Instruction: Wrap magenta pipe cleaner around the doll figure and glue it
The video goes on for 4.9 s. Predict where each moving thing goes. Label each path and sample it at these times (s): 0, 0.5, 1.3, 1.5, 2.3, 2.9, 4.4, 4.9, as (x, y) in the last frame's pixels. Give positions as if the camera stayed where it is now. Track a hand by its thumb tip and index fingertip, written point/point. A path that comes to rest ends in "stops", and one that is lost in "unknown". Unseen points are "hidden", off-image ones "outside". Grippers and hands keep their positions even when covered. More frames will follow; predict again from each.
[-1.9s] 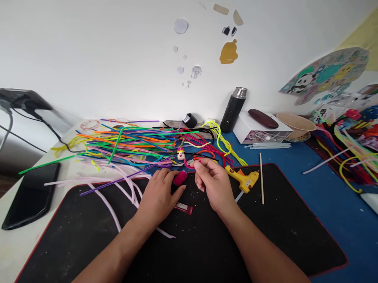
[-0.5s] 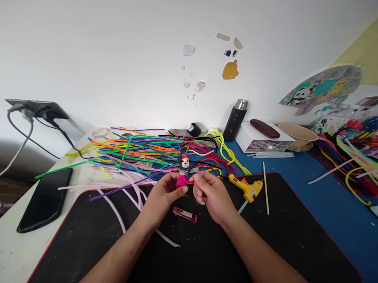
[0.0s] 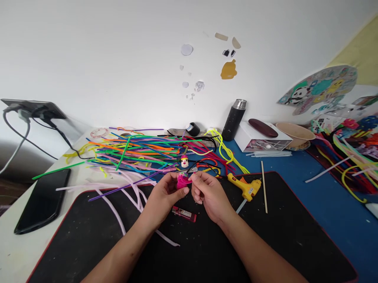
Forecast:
magenta coiled doll body: (182, 182) (183, 184) (185, 186) (185, 186) (183, 183) (183, 183) (163, 170) (171, 174)
short magenta pipe cleaner piece: (187, 182) (188, 182) (191, 182) (191, 183) (189, 178) (184, 178) (190, 175) (191, 200)
left hand: (191, 188)/(185, 182) (190, 189)/(185, 181) (193, 191)/(186, 185) (193, 191)/(186, 185) (193, 189)/(184, 185) (193, 192)/(184, 186) (175, 174)/(171, 174) (181, 179)/(175, 177)
right hand: (192, 173)/(196, 186) (192, 171)/(198, 187) (193, 170)/(198, 187) (193, 170)/(199, 187) (196, 169)/(195, 180) (189, 177)/(186, 177) (199, 172)/(198, 175) (201, 198)/(194, 198)

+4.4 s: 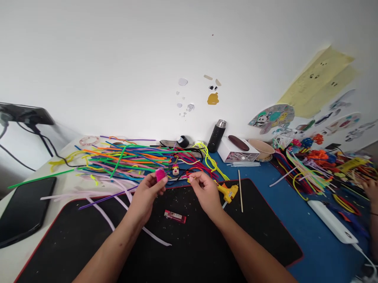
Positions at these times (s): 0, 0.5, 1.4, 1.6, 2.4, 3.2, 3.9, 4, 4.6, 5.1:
magenta coiled doll body: (160, 175) (167, 179) (171, 182) (171, 182) (178, 188) (183, 194) (189, 200) (191, 205) (162, 174) (160, 175)
short magenta pipe cleaner piece: (185, 178) (184, 202) stops
yellow hot glue gun: (229, 193) (229, 193) (217, 185) (219, 186) (197, 196) (199, 201) (198, 199) (198, 202) (210, 183) (193, 170)
left hand: (172, 178)/(166, 180) (177, 182)/(170, 182) (180, 185)/(173, 184) (180, 185)/(173, 184) (184, 193)/(178, 188) (189, 200)/(184, 196) (199, 209)/(194, 205) (201, 213)/(197, 207) (172, 176)/(167, 178) (171, 175)/(169, 175)
right hand: (190, 178)/(189, 180) (190, 202)/(184, 202) (218, 188)/(219, 186) (220, 190)/(221, 188) (196, 210)/(188, 202) (192, 222)/(184, 221) (202, 199)/(192, 214) (203, 200)/(194, 213) (207, 195)/(199, 192) (195, 181)/(186, 182)

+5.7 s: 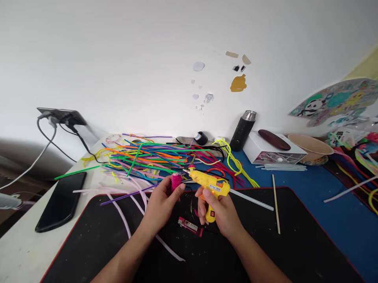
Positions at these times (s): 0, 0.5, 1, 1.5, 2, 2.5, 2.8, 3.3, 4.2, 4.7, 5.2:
yellow hot glue gun: (210, 186) (203, 193) (210, 191) stops
right hand: (204, 187)/(197, 196) (198, 196)/(190, 208) (204, 192)/(198, 206) (202, 193)/(203, 211) (201, 194)/(203, 213) (201, 194)/(203, 212) (200, 194)/(200, 211) (200, 194)/(199, 210) (201, 193)/(206, 214) stops

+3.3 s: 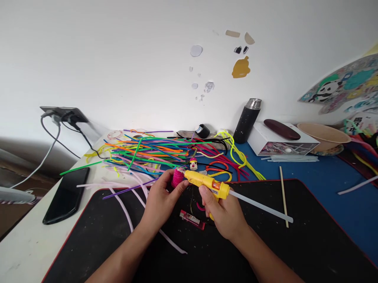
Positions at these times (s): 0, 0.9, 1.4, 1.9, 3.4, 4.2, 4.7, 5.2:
right hand: (200, 187)/(200, 203) (201, 185)/(207, 207) (201, 185)/(208, 205) (201, 185)/(208, 206) (202, 185)/(206, 205) (202, 184)/(204, 203) (203, 185)/(210, 207) (202, 184)/(210, 207)

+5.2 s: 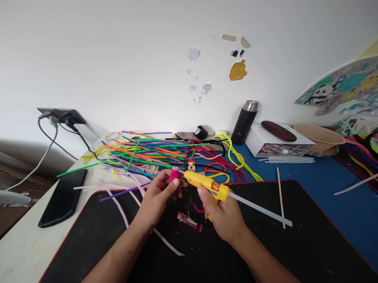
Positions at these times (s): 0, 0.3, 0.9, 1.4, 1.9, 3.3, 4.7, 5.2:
left hand: (180, 177)/(179, 180) (179, 177)/(179, 180) (178, 177)/(179, 180) (176, 176)/(180, 179) (174, 174)/(179, 181) (172, 174)/(180, 184) stops

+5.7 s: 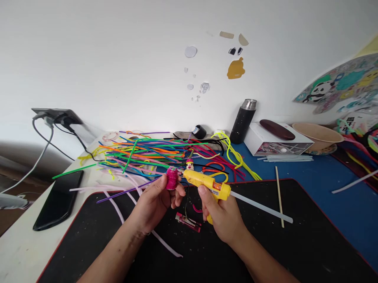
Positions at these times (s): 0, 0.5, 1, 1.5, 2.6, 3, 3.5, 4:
magenta coiled doll body: (172, 178) (161, 169) (163, 173) (166, 175) (173, 180) stops
short magenta pipe cleaner piece: (197, 210) (197, 210) (197, 210) (197, 210) (197, 210) (198, 207) (198, 190) (183, 187)
yellow hot glue gun: (208, 186) (217, 176) (220, 184) stops
left hand: (168, 174)/(180, 182) (157, 166)/(168, 171) (161, 170)/(169, 181) (163, 170)/(172, 180) (171, 178)/(177, 188) (172, 179)/(178, 188) (176, 180)/(180, 184) (183, 181)/(182, 183)
right hand: (199, 185)/(205, 212) (212, 171)/(204, 190) (219, 177)/(208, 193) (217, 183)/(211, 188) (204, 212)/(202, 209) (203, 210)/(203, 211) (202, 196)/(201, 198) (185, 192)/(188, 194)

